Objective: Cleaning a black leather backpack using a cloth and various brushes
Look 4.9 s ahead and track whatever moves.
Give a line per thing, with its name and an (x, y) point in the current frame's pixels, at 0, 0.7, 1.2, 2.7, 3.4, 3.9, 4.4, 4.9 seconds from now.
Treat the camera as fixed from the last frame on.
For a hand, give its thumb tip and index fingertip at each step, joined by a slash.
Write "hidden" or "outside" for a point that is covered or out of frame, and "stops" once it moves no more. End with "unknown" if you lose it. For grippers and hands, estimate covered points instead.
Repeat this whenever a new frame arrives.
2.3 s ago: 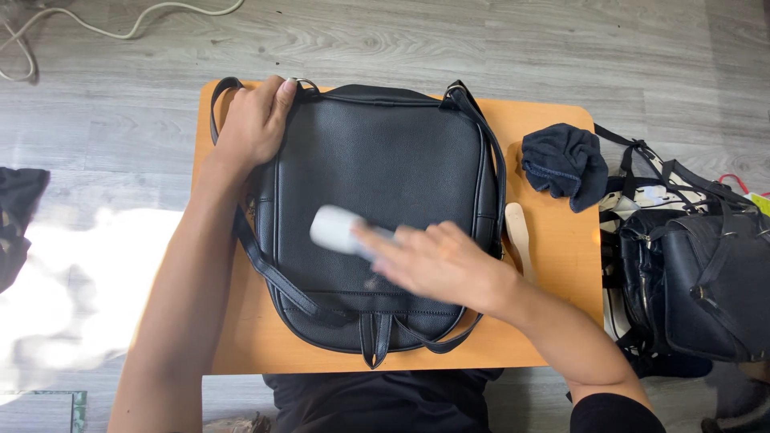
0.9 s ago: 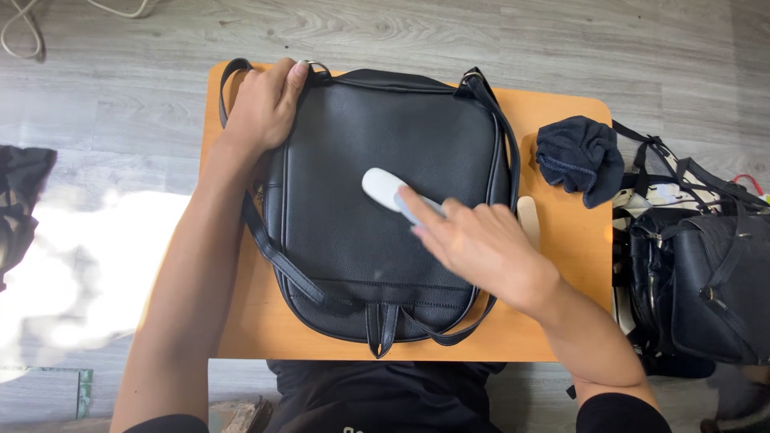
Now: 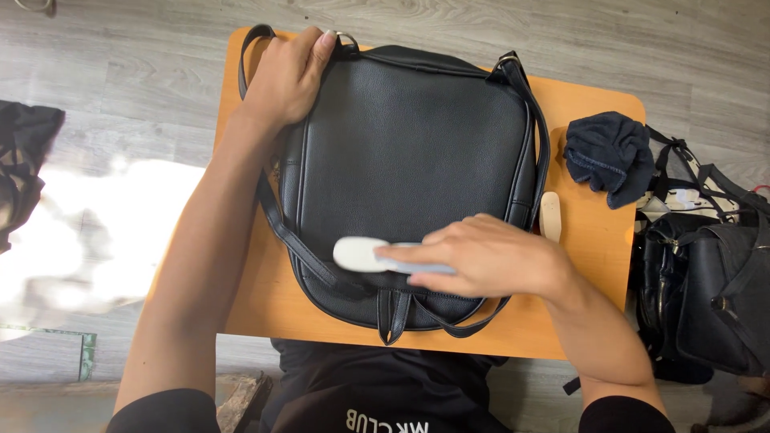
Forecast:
white and grey-blue brush: (395, 259) (412, 287) (458, 286) (505, 274) (522, 208) (638, 202) (577, 227) (577, 227)
dark navy cloth: (609, 156) (609, 156) (609, 156) (609, 156) (609, 156) (609, 156) (609, 156) (609, 138)
right hand: (410, 278)/(372, 246) (430, 307)/(390, 281) (477, 305)/(438, 282) (521, 286)/(487, 279) (532, 229)/(507, 214) (630, 226)/(652, 192) (615, 196)/(654, 162) (629, 132)/(632, 106)

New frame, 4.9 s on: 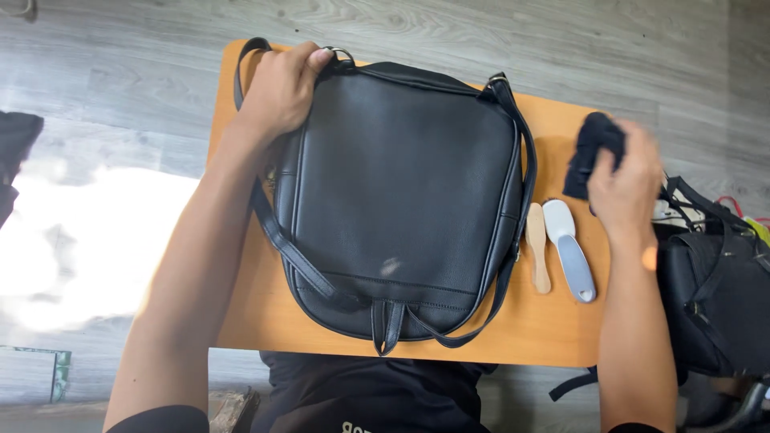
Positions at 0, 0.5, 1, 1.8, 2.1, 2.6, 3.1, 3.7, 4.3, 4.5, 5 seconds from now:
dark navy cloth: (594, 154) (339, 88) (355, 158) (335, 94) (384, 111) (472, 126) (345, 102) (471, 132) (383, 159) (414, 123) (345, 251)
right hand: (613, 149)/(616, 125) (366, 106)/(343, 82) (329, 186)/(303, 148) (363, 104)/(337, 87) (402, 133)/(383, 103) (477, 149)/(468, 117) (361, 126)/(345, 94) (472, 147)/(465, 122) (395, 176)/(373, 154) (418, 138)/(406, 117) (368, 254)/(328, 238)

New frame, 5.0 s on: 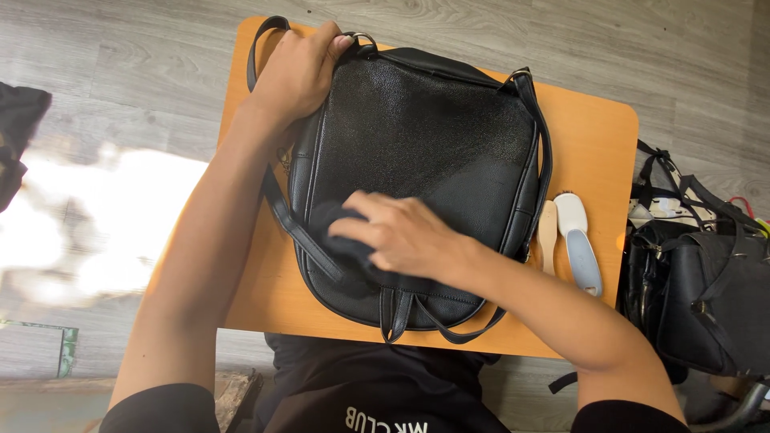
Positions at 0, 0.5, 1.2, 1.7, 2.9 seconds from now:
dark navy cloth: (355, 238) (448, 154) (473, 156) (374, 260) (448, 234)
left hand: (348, 40)/(329, 55) (347, 39)/(328, 55) (348, 41)/(328, 56) (350, 43)/(332, 59) (383, 80)/(348, 54)
right hand: (378, 242)/(339, 224) (458, 176)/(438, 154) (493, 176)/(467, 154) (400, 272)/(371, 260) (464, 257)/(443, 238)

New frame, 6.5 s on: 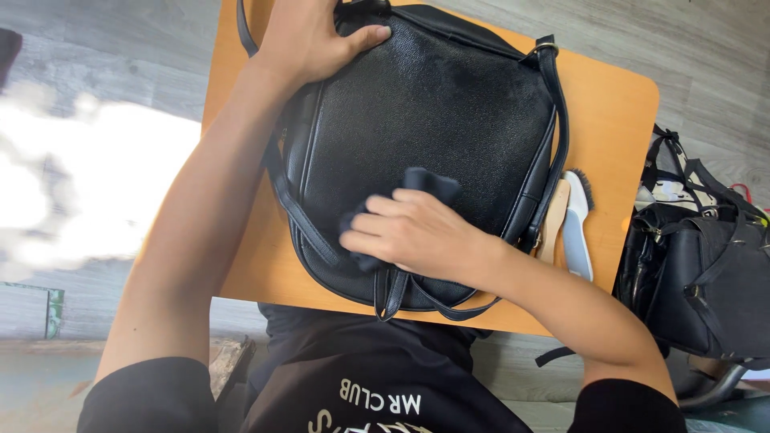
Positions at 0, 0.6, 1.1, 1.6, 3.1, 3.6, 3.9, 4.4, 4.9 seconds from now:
black leather backpack: (421, 154) (416, 158) (421, 146) (426, 138) (423, 128) (420, 125) (422, 126) (420, 129) (418, 109)
dark navy cloth: (399, 210) (742, 88) (636, 101) stops
left hand: (387, 28)/(362, 0) (391, 20)/outside (397, 6)/outside (329, 286)/(330, 255) (443, 208)/(413, 178) (447, 159)/(446, 162) (431, 235)/(429, 185) (425, 228)/(419, 190) (434, 199)/(422, 174)
right hand: (371, 236)/(362, 242) (748, 86)/outside (623, 149)/(659, 86) (505, 269)/(496, 256) (417, 285)/(417, 262) (415, 203)/(423, 198) (414, 204)/(424, 196) (436, 189)/(439, 190) (518, 162)/(521, 161)

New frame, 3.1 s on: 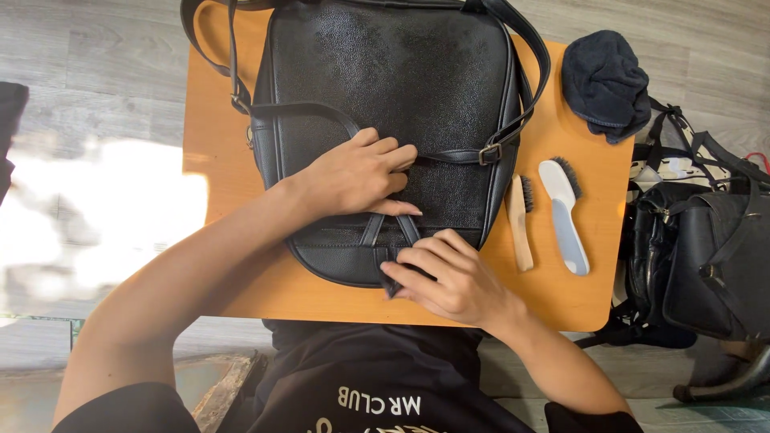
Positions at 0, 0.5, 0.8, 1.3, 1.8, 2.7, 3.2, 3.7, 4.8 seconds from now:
black leather backpack: (385, 135) (380, 132) (383, 133) (385, 135) (381, 116) (360, 85) stops
small wooden brush: (520, 223) (520, 223) (520, 223) (520, 223) (520, 223) (520, 223) (513, 203) (469, 200) (446, 219)
left hand: (417, 211)/(385, 184) (408, 163)/(411, 166) (399, 240)/(397, 190) (399, 232)/(392, 195) (406, 203)/(394, 179) (424, 155)/(404, 138) stops
right hand: (390, 291)/(388, 268) (384, 209)/(393, 203) (386, 210)/(395, 202) (403, 194)/(406, 194) (481, 159)/(484, 158) (518, 237)/(547, 233) (524, 226)/(522, 211) (474, 227)/(478, 202) (453, 244)/(449, 227)

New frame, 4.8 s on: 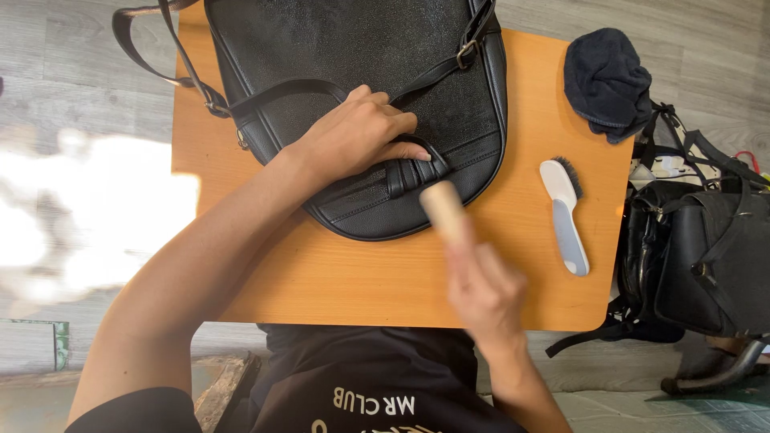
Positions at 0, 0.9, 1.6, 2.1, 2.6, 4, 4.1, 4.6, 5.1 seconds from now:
small wooden brush: (456, 230) (430, 243) (453, 222) (499, 191) (477, 205) (418, 219) (418, 220) (440, 214) (455, 204)
left hand: (424, 158)/(403, 136) (424, 157)/(404, 136) (427, 156)/(406, 138) (425, 154)/(403, 142) (425, 151)/(403, 143) (435, 163)/(398, 140) (437, 164)/(398, 139) (441, 156)/(399, 138) (438, 145)/(397, 138)
right hand: (455, 248)/(451, 231) (445, 249)/(444, 228) (469, 233)/(467, 209) (500, 201)/(508, 177) (483, 214)/(488, 188) (417, 232)/(428, 209) (417, 231)/(427, 208) (447, 228)/(458, 205) (454, 216)/(466, 194)

